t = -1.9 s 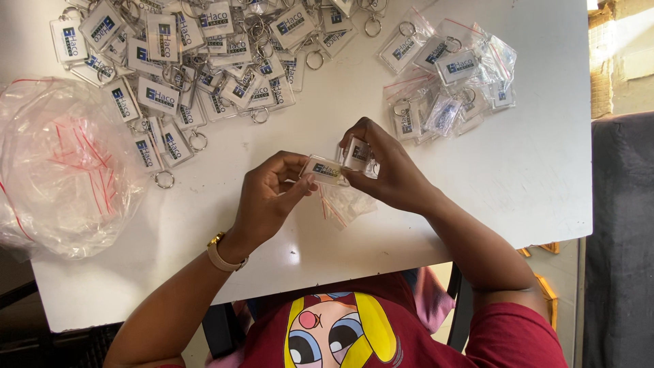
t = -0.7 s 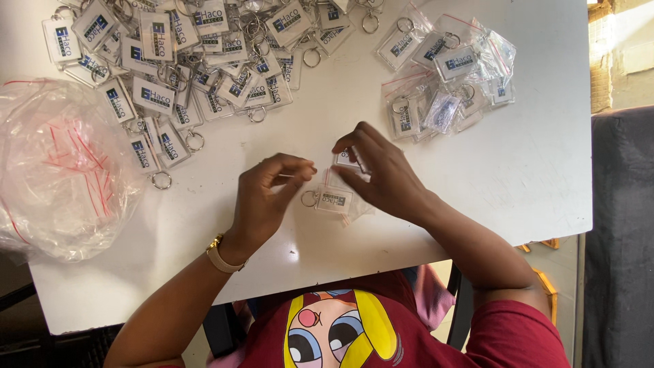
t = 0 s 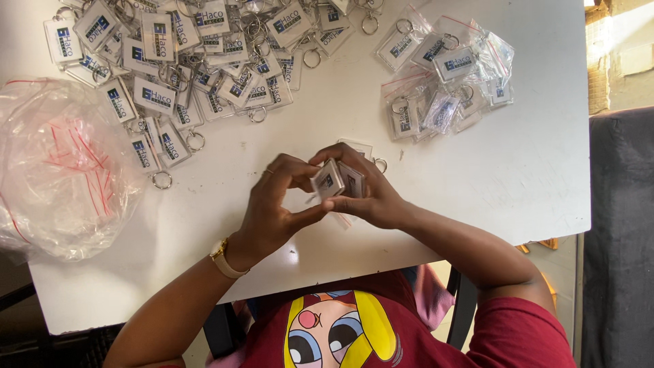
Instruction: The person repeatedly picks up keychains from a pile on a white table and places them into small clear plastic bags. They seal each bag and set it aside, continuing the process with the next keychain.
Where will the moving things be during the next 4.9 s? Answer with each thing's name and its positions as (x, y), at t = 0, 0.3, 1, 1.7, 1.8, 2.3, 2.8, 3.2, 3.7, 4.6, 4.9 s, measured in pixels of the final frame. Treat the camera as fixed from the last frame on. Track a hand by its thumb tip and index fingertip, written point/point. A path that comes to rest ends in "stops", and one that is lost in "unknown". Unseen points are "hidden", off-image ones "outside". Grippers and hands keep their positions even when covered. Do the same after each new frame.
bunch of acrylic keychains: (339, 180) (401, 150) (359, 157) (391, 139) (395, 137) (394, 135) (394, 136) (408, 130) (411, 121) (371, 172) (372, 165)
small clear zip bag: hidden hidden hidden hidden hidden hidden (439, 247) (439, 247) (404, 219) (334, 161) (341, 155)
stack of small zip bags: (344, 213) (349, 199) (318, 189) (318, 189) (318, 189) (318, 189) (318, 189) (331, 188) (353, 200) stops
handful of small zip bags: hidden hidden hidden hidden hidden (262, 156) (337, 174) (336, 170) (337, 174) hidden hidden
left hand: (332, 203)/(318, 170) (337, 220)/(345, 178) (279, 168)/(270, 171) (79, 193)/(50, 149) (72, 194)/(58, 154) (257, 183)/(273, 163) (284, 168)/(278, 137) (350, 220)/(357, 175) (421, 264)/(439, 247) (324, 160)/(333, 158) (331, 166)/(342, 152)
right hand: (324, 200)/(318, 161) (408, 129)/(393, 134) (348, 176)/(356, 145) (370, 135)/(382, 138) (384, 144)/(384, 129) (384, 142)/(375, 118) (382, 146)/(372, 115) (394, 136)/(388, 105) (400, 123)/(403, 105) (335, 181)/(336, 170) (342, 167)/(343, 162)

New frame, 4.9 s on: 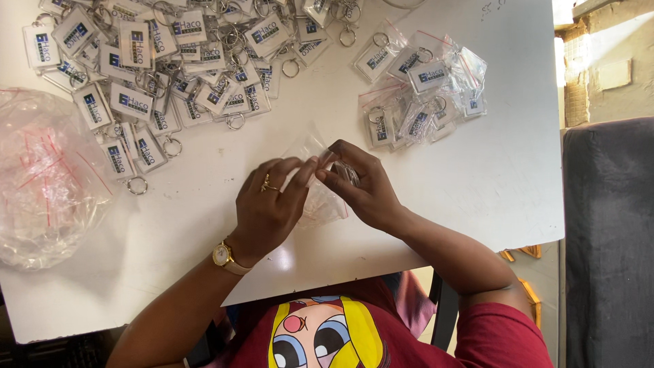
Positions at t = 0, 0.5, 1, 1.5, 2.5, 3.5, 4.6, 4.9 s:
bunch of acrylic keychains: (345, 172) (347, 171) (343, 173) (338, 185) (349, 192) (345, 181) (362, 175) (372, 181)
acrylic Haco keychain: hidden hidden hidden hidden (323, 190) (317, 175) (311, 190) (315, 195)
small clear zip bag: (315, 162) (317, 166) (310, 171) (285, 141) (307, 153) (288, 152) (312, 188) (315, 193)
left hand: (306, 173)/(316, 159) (318, 178)/(314, 166) (304, 173)/(307, 180) (287, 155)/(282, 160) (302, 176)/(300, 173) (305, 173)/(302, 178) (300, 195)/(300, 207) (293, 195)/(303, 192)
right hand: (315, 174)/(317, 169) (317, 170)/(334, 175) (315, 176)/(328, 181) (324, 199)/(318, 164) (323, 194)/(332, 202) (323, 170)/(321, 169) (324, 175)/(320, 170) (332, 189)/(333, 186)

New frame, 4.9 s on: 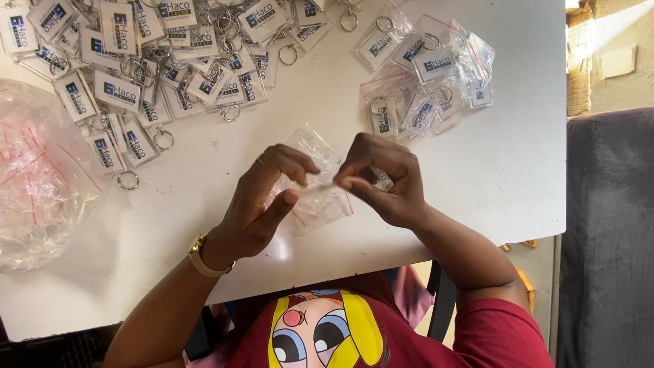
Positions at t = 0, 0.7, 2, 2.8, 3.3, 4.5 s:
left hand: (294, 194)/(304, 188) (305, 182)/(306, 183) (313, 187)/(322, 189) (308, 179)/(311, 180) (315, 186)/(313, 186) (303, 173)/(303, 174)
right hand: (334, 186)/(336, 182) (328, 179)/(331, 176) (324, 190)/(325, 187) (328, 178)/(331, 176) (322, 184)/(327, 180) (330, 176)/(334, 169)

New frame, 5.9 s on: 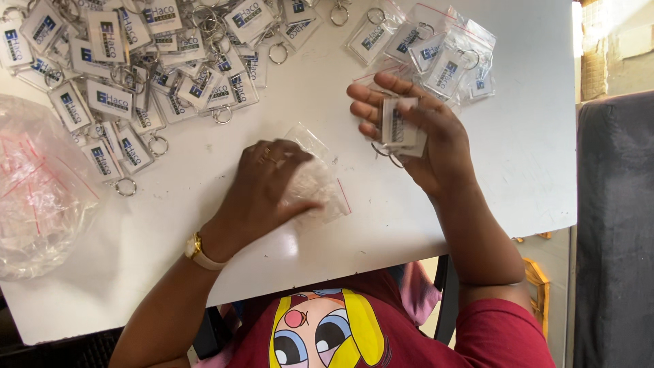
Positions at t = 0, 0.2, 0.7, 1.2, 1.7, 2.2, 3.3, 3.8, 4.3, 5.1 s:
bunch of acrylic keychains: (402, 127) (395, 127) (366, 138) (358, 148) (366, 147) (353, 160) (343, 186) (351, 167) (352, 178) (367, 181)
acrylic Haco keychain: hidden hidden hidden hidden hidden hidden (317, 191) (326, 166) (289, 179) (301, 183)
small clear zip bag: hidden hidden (311, 172) (304, 162) (302, 165) (302, 164) (296, 144) (292, 159) (287, 175) (303, 181)
stack of small zip bags: (313, 188) (316, 189) (291, 200) stops
left hand: (326, 207)/(308, 159) (329, 230)/(329, 178) (314, 179)/(308, 179) (296, 172)/(301, 178) (296, 187)/(298, 176) (316, 183)/(312, 170) (286, 167)/(285, 169) (299, 169)/(296, 169) (280, 160)/(275, 166) (295, 199)/(290, 182)
right hand: (400, 107)/(379, 82) (398, 97)/(365, 91) (338, 143)/(338, 130) (321, 166)/(326, 151) (319, 165)/(346, 148) (308, 177)/(335, 159) (312, 192)/(319, 194) (316, 166)/(327, 171) (329, 170)/(315, 142) (321, 178)/(323, 172)

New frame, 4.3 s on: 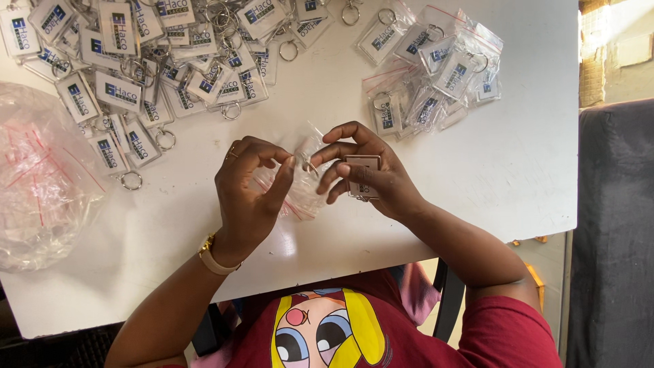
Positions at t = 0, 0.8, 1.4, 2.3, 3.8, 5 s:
bunch of acrylic keychains: (363, 177) (379, 179) (369, 183) (363, 182) (382, 182) hidden
acrylic Haco keychain: (299, 176) (313, 180) (309, 187) (316, 188) (319, 188) (401, 129)
small clear zip bag: (297, 172) (315, 178) (311, 185) (318, 185) (319, 183) (398, 122)
left hand: (291, 157)/(286, 163) (308, 195)/(302, 178) (302, 190)/(299, 185) (311, 187)/(309, 188) (304, 171)/(300, 177) (323, 202)/(306, 164)
right hand: (340, 168)/(325, 140) (333, 175)/(334, 169) (321, 185)/(325, 176) (324, 185)/(327, 179) (334, 177)/(338, 177) (323, 181)/(328, 164)

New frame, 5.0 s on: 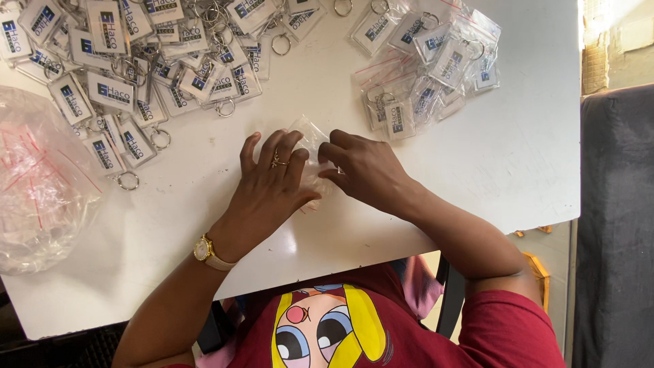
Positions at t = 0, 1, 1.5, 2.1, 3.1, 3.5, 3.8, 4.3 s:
bunch of acrylic keychains: hidden (343, 163) (339, 155) (386, 140) (371, 146) (364, 152) (342, 171) (341, 175)
small clear zip bag: hidden (280, 148) (313, 146) (355, 109) (334, 121) (331, 132) (305, 166) (306, 177)
small clear zip bag: hidden (266, 149) (263, 136) (245, 135) stops
left hand: (321, 196)/(302, 158) (293, 159)/(276, 166) (297, 158)/(297, 148) (299, 159)/(300, 157) (307, 165)/(292, 163) (292, 152)/(276, 142) (313, 179)/(301, 140) (304, 179)/(306, 150)
right hand: (320, 175)/(324, 158) (307, 175)/(316, 151) (309, 167)/(316, 152) (363, 125)/(357, 130) (341, 135)/(345, 142) (330, 142)/(330, 143) (314, 168)/(311, 181) (314, 172)/(318, 189)

